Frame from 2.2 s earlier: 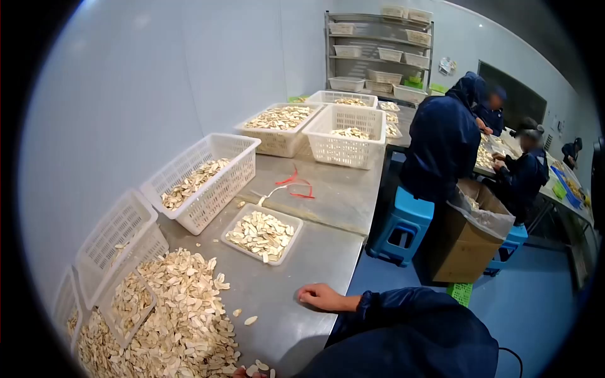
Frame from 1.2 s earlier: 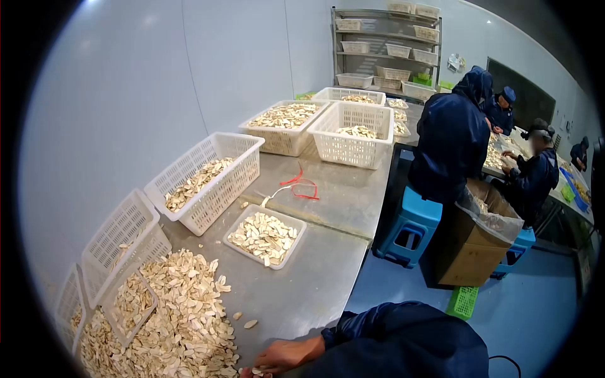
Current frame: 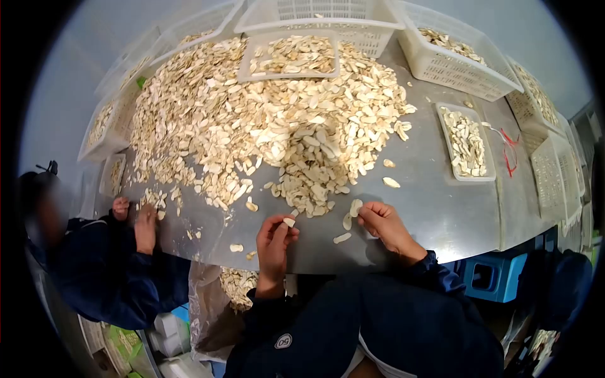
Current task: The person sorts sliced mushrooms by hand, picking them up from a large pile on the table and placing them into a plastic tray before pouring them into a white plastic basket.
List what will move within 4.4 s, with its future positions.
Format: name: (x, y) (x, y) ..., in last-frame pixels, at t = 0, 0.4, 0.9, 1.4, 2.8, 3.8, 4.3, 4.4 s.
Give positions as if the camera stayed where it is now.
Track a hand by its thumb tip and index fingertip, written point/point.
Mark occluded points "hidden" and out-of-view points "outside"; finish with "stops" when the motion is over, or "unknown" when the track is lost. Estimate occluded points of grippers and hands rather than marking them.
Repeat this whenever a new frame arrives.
small bunch of mushroom slices: hidden hidden hidden hidden (340, 207) (340, 216) (361, 220) hidden
pale oval mushroom slice: (289, 222) (304, 245) (302, 245) hidden hidden hidden hidden hidden
pale oblong mushroom slice: (355, 208) (347, 221) hidden hidden hidden hidden hidden hidden
left hand: (282, 224)/(285, 217) (298, 237)/(296, 231) (349, 244)/(348, 234) (257, 216)/(254, 211) (334, 212)/(333, 203) (338, 224)/(333, 215) (310, 208)/(307, 200) (287, 193)/(287, 185)
right hand: (361, 211)/(356, 216) (359, 222)/(354, 210) (350, 221)/(349, 214) (347, 215)/(343, 212) (349, 205)/(338, 206) (348, 212)/(336, 210) stops

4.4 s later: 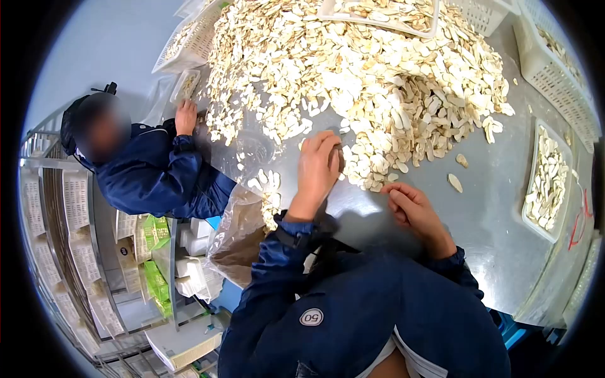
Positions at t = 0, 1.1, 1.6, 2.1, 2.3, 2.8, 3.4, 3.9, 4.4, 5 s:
white mushroom slice: hidden hidden hidden (360, 180) (354, 179) (336, 185) hidden hidden hidden hidden
left hand: (336, 150)/(339, 142) (347, 184)/(349, 173) (353, 188)/(357, 182) (358, 189)/(358, 178) (344, 176)/(353, 163) (336, 183)/(335, 171) (354, 194)/(354, 191) (381, 200)/(379, 186) (382, 202)/(385, 195) (380, 194)/(381, 186)
right hand: (393, 192)/(383, 193) (394, 191)/(385, 190) (395, 192)/(386, 190) (393, 194)/(385, 190) (393, 195)/(384, 191) (405, 186)/(399, 181) (402, 189)/(397, 186) (405, 186)/(399, 183) (394, 195)/(389, 190) (413, 179)/(406, 179)

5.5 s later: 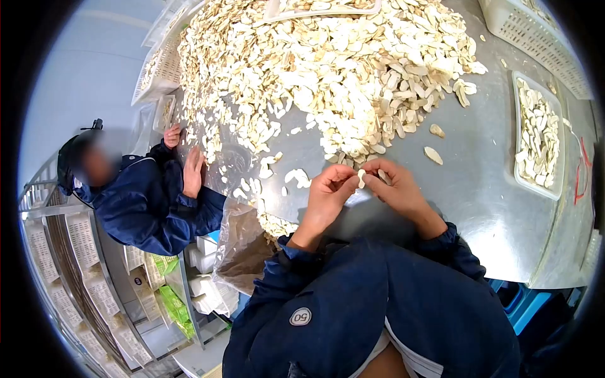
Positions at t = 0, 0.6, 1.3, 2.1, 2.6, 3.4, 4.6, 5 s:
small bunch of mushroom slices: (383, 177) (381, 178) (379, 180) (382, 187) (376, 190) stops
left hand: (356, 179)/(356, 175) (358, 185)/(356, 182) (346, 177)/(348, 171) (326, 168)/(322, 153) (329, 144)/(324, 131) (312, 171)/(308, 158) (299, 159)/(301, 151) (298, 157)/(301, 152)
right hand: (366, 177)/(363, 170) (364, 181)/(357, 180) (387, 154)/(365, 155) (374, 171)/(362, 169) (379, 161)/(355, 171) (367, 173)/(356, 174) stops

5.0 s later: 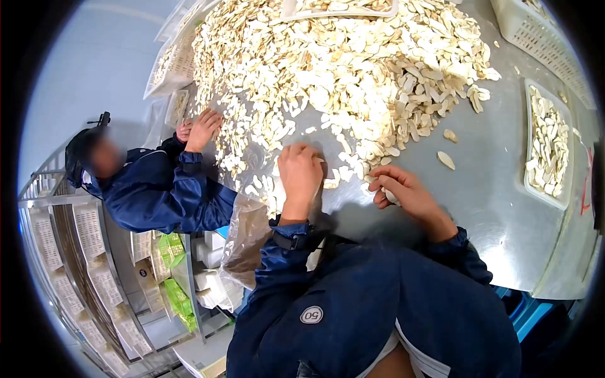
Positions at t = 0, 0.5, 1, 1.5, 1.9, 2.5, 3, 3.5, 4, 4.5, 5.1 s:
left hand: (312, 156)/(316, 152) (334, 129)/(333, 126) (346, 138)/(348, 127) (344, 147)/(342, 141) (315, 149)/(308, 137) (312, 158)/(313, 152) (329, 132)/(328, 125) (314, 150)/(314, 141) (335, 142)/(333, 137) (329, 145)/(326, 137) (330, 148)/(323, 131)

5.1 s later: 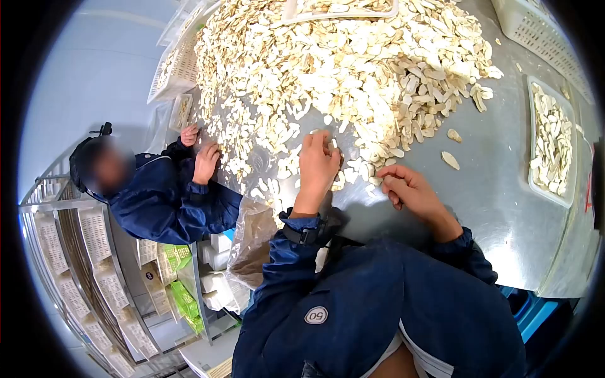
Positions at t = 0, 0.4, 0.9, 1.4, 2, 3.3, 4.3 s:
left hand: (335, 150)/(327, 134) (334, 153)/(328, 140) (335, 157)/(333, 147) (341, 132)/(338, 127) (348, 167)/(351, 160) (379, 168)/(383, 157) (350, 164)/(354, 153)
right hand: (387, 180)/(377, 177) (387, 180)/(377, 176) (390, 173)/(377, 176) (391, 175)/(380, 176) (393, 170)/(381, 175) (432, 148)/(420, 151) (437, 146)/(425, 149)

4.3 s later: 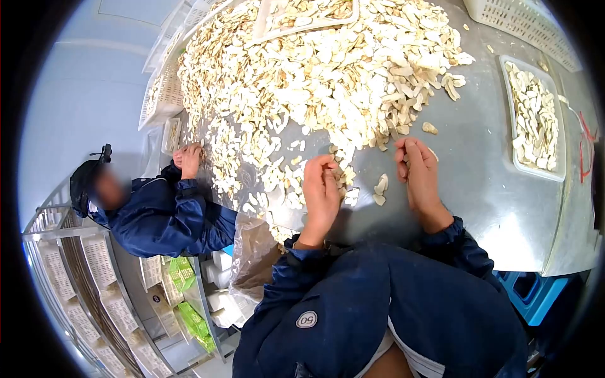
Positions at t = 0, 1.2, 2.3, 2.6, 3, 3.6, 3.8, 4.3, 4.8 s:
small bunch of mushroom slices: hidden hidden (401, 174) hidden hidden hidden hidden (385, 182) (381, 183)
left hand: (327, 170)/(330, 159) (342, 179)/(341, 175) (356, 186)/(356, 176) (300, 182)/(299, 178) (328, 145)/(329, 139) (325, 175)/(328, 165) (325, 174)/(327, 165) (344, 170)/(346, 157) (340, 157)/(339, 151)
right hand: (408, 141)/(397, 146) (375, 165)/(368, 168) (391, 152)/(383, 151) (389, 153)/(383, 151) (388, 154)/(382, 152) (385, 157)/(378, 157) (385, 158)/(378, 158) (381, 158)/(365, 171) (380, 163)/(361, 171)

